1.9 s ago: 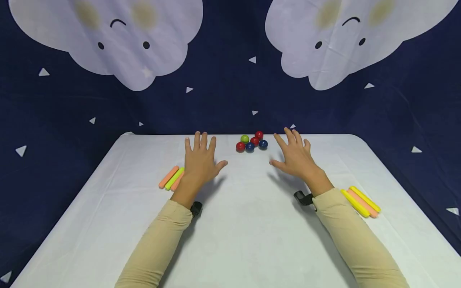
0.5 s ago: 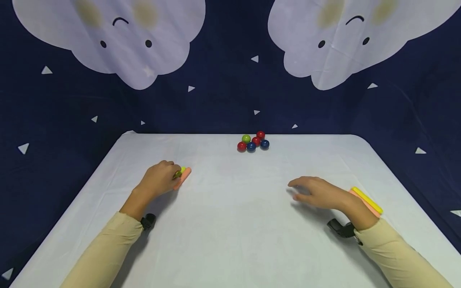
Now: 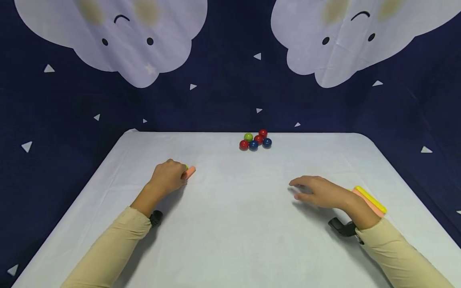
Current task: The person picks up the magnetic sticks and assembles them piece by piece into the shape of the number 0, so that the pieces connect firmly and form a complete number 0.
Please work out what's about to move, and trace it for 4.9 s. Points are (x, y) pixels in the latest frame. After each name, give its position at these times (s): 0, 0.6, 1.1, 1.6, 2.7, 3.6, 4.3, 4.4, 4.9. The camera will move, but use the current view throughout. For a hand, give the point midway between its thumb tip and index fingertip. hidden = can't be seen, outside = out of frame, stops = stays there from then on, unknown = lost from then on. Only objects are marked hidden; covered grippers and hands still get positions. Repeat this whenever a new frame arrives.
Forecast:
salmon pink magnetic stick: (187, 176) (201, 174) (228, 167) (247, 162) (250, 160) (249, 160) (246, 156) (247, 156) (252, 156)
blue magnetic ball: (267, 142) (267, 142) (267, 142) (267, 142) (269, 144) (275, 152) (272, 157) stops
left hand: (183, 182) (199, 176) (227, 167) (247, 162) (249, 162) (249, 160) (245, 156) (246, 155) (251, 156)
right hand: (293, 191) (291, 186) (289, 178) (287, 170) (270, 144) (275, 153) (272, 157) stops

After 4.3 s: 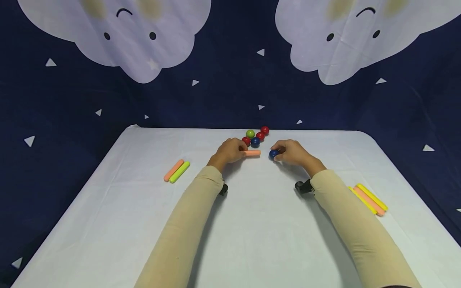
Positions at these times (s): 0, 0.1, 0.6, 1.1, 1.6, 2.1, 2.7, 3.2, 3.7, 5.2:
red magnetic ball: (246, 141) (246, 141) (246, 141) (246, 141) (246, 141) (246, 141) (246, 141) (245, 141) (238, 143) (226, 153)
left hand: (247, 153) (248, 152) (253, 153) (254, 154) (252, 153) (239, 143) (243, 140) (245, 141) (241, 140) (230, 154)

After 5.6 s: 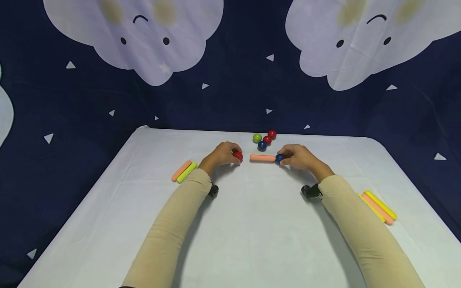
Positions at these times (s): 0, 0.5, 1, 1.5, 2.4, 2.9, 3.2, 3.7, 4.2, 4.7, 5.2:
lime green magnetic stick: (187, 172) (187, 172) (187, 172) (187, 172) (187, 172) (187, 173) (189, 175) (192, 181) (198, 184) (218, 183) (234, 177)
left hand: (241, 158) (248, 160) (249, 159) (248, 157) (201, 160) (189, 168) (192, 170) (196, 177) (202, 178) (222, 178) (236, 171)
right hand: (280, 159) (280, 159) (280, 159) (280, 159) (279, 158) (279, 157) (272, 154) (247, 155) stops

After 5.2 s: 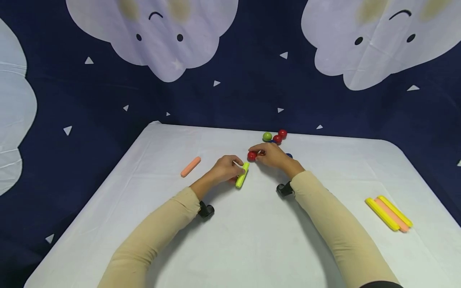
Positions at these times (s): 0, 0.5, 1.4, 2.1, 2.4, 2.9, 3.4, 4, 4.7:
lime green magnetic stick: (243, 175) (249, 172) (251, 171) stops
blue magnetic ball: (273, 142) (273, 142) (273, 142) (273, 142) (273, 142) (273, 142) (272, 147) (271, 147) (272, 182)
left hand: (245, 170) (249, 167) (251, 167) (249, 164) (247, 155) (254, 155) stops
right hand: (254, 154) (254, 154) (255, 155) (255, 155) (265, 148) (277, 143) (273, 147) (272, 146) (272, 183)

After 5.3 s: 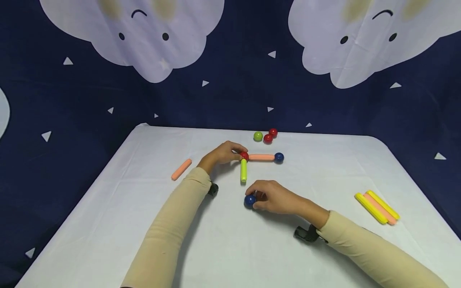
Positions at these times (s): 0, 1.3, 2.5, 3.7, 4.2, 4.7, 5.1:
blue magnetic ball: (250, 201) (242, 187) (243, 180) (238, 177) stops
left hand: (245, 155) (245, 155) (247, 150) (245, 148) (238, 146) (210, 147) (192, 156)
right hand: (251, 202) (244, 187) (245, 180) (250, 173) (257, 168) (249, 153) (242, 146)

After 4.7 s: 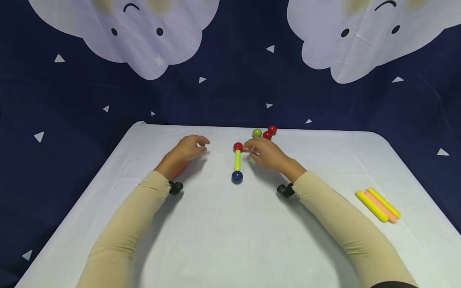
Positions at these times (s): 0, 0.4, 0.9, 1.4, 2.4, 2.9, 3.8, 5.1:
salmon pink magnetic stick: (181, 169) (181, 169) (181, 171) (189, 176) (227, 195) (232, 194) stops
left hand: (208, 145) (189, 155) (187, 164) (195, 169) (230, 187) (234, 187) (229, 180) (237, 176)
right hand: (248, 151) (241, 144) (238, 147) (238, 146) (236, 146) (237, 146) (253, 137) (271, 137)

